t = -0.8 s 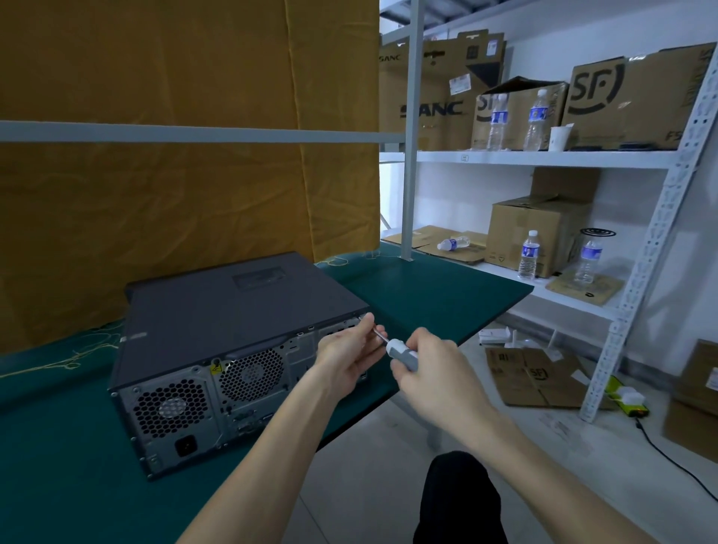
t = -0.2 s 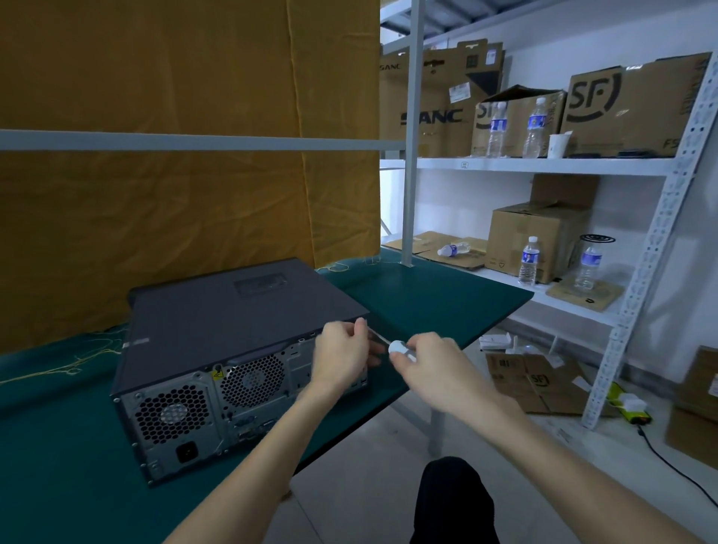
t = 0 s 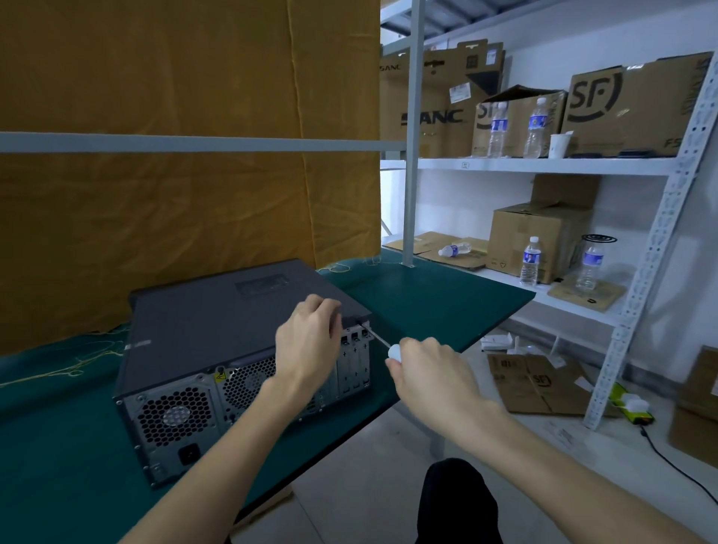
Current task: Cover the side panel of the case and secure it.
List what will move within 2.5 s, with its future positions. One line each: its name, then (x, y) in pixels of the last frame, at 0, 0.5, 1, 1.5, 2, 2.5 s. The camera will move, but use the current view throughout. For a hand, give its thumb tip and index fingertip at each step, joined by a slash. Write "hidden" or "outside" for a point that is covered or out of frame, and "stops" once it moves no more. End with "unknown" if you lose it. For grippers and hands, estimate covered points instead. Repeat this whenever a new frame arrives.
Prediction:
screwdriver with white-grey handle: (395, 351) (399, 350) (422, 348) (377, 313) hidden hidden
left hand: (334, 313)/(338, 310) (343, 322)/(344, 304) (340, 315)/(341, 316) (306, 288)/(313, 286) (274, 290)/(274, 287) (199, 311)/(158, 319)
right hand: (391, 352)/(409, 368) (390, 349)/(414, 366) (411, 349)/(430, 369) (381, 313)/(383, 318) (331, 268)/(339, 269) (308, 290)/(321, 275)

